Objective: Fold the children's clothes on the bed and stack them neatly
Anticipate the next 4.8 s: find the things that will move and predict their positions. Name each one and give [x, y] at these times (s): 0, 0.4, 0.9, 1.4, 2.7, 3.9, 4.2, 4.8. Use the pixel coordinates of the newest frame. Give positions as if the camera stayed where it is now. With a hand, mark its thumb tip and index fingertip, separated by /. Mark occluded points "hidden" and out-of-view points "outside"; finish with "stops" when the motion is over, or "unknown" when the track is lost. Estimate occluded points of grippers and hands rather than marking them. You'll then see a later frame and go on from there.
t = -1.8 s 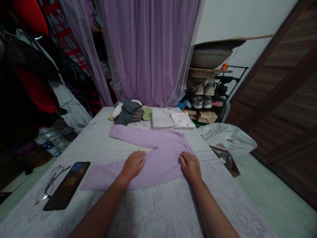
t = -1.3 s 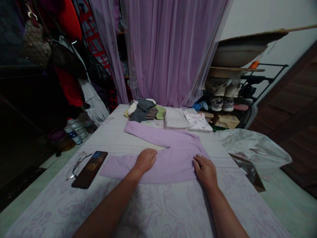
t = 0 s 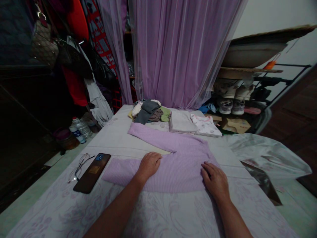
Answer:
lilac ribbed children's pants: [173, 161] [173, 161] [173, 161] [173, 161] [171, 156] [171, 156] [170, 155] [167, 144]
left hand: [159, 160]/[163, 159] [159, 160]/[163, 159] [159, 161]/[163, 159] [157, 165]/[156, 167] [133, 154]/[133, 153] [120, 157]/[123, 155] [122, 148]/[123, 147] [126, 131]/[126, 132]
right hand: [202, 170]/[201, 165] [202, 170]/[201, 165] [203, 170]/[201, 165] [203, 169]/[201, 165] [192, 173]/[189, 168] [188, 180]/[187, 165] [199, 174]/[197, 159] [214, 150]/[210, 149]

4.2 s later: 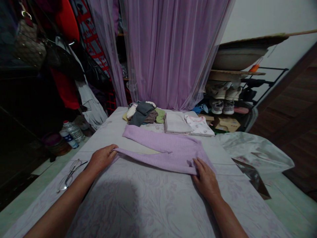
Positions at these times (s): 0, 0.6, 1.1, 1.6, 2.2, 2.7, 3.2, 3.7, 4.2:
lilac ribbed children's pants: [166, 156] [164, 144] [164, 141] [166, 134] [166, 152] stops
left hand: [116, 152]/[118, 151] [121, 134]/[121, 135] [132, 127]/[131, 128] [128, 123]/[125, 123] [117, 158]/[120, 156] [124, 146]/[119, 147] [122, 141]/[119, 144] [122, 142]/[119, 144] [122, 143]/[119, 147]
right hand: [195, 174]/[192, 159] [208, 150]/[204, 149] [195, 140]/[195, 140] [202, 133]/[204, 134] [219, 170]/[211, 165] [207, 154]/[211, 157] [208, 155]/[210, 158] [209, 154]/[211, 154] [210, 151]/[211, 153]

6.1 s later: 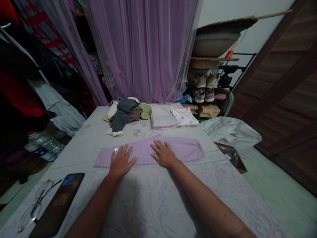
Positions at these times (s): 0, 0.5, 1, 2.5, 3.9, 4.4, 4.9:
left hand: [135, 158]/[131, 148] [134, 158]/[131, 148] [156, 153]/[154, 146] [116, 158]/[113, 150] [99, 156]/[95, 151] [98, 155]/[96, 152] [100, 157]/[102, 150]
right hand: [152, 154]/[151, 146] [180, 151]/[179, 143] [179, 151]/[178, 143] [180, 152]/[178, 144] [162, 154]/[162, 149] [163, 153]/[162, 148] [163, 152]/[163, 147]

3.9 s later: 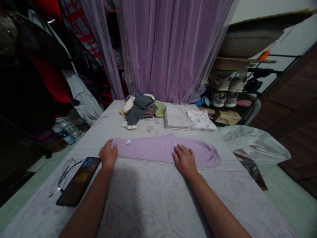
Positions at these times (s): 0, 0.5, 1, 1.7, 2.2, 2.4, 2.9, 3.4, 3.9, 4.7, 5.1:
left hand: [114, 145]/[111, 140] [114, 144]/[112, 141] [115, 146]/[117, 140] [125, 149]/[126, 143] [127, 149]/[128, 142] [128, 149]/[128, 142] [131, 150]/[128, 142] [130, 150]/[127, 142] unknown
right hand: [174, 153]/[174, 148] [175, 152]/[174, 147] [175, 151]/[175, 146] [167, 144]/[168, 137] [147, 150]/[148, 142] [141, 153]/[141, 144] [140, 151]/[141, 142] [174, 149]/[175, 141] [189, 154]/[188, 146] [192, 143]/[193, 142] [192, 141]/[192, 134]

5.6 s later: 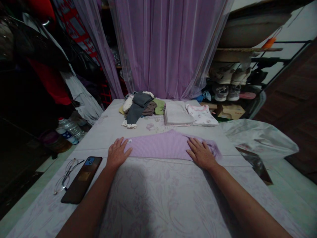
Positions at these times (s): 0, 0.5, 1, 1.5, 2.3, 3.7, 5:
left hand: [130, 149]/[127, 141] [130, 148]/[127, 141] [129, 148]/[127, 141] [129, 148]/[126, 141] [120, 144]/[115, 140] [114, 145]/[114, 145] [117, 145]/[111, 140]
right hand: [188, 150]/[186, 142] [194, 152]/[195, 145] [194, 146]/[195, 140] [196, 151]/[195, 145] [181, 156]/[182, 147] [184, 156]/[183, 150] [184, 156]/[183, 150]

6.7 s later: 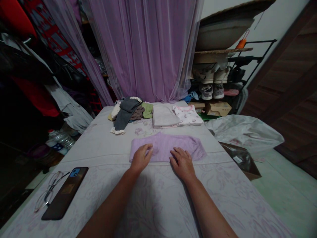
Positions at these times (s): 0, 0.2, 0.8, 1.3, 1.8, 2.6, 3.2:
lilac ribbed children's pants: [167, 147] [167, 147] [167, 147] [166, 148] [167, 147] [166, 148] [155, 148]
left hand: [151, 150]/[153, 147] [140, 154]/[140, 146] [144, 149]/[146, 146] [140, 146]/[142, 141] [136, 146]/[139, 144] [134, 146]/[138, 140] [113, 145]/[110, 138]
right hand: [172, 158]/[170, 152] [170, 156]/[168, 149] [155, 153]/[157, 153] [157, 151]/[159, 146] [157, 152]/[159, 147] [157, 151]/[159, 149] [140, 136]/[140, 138]

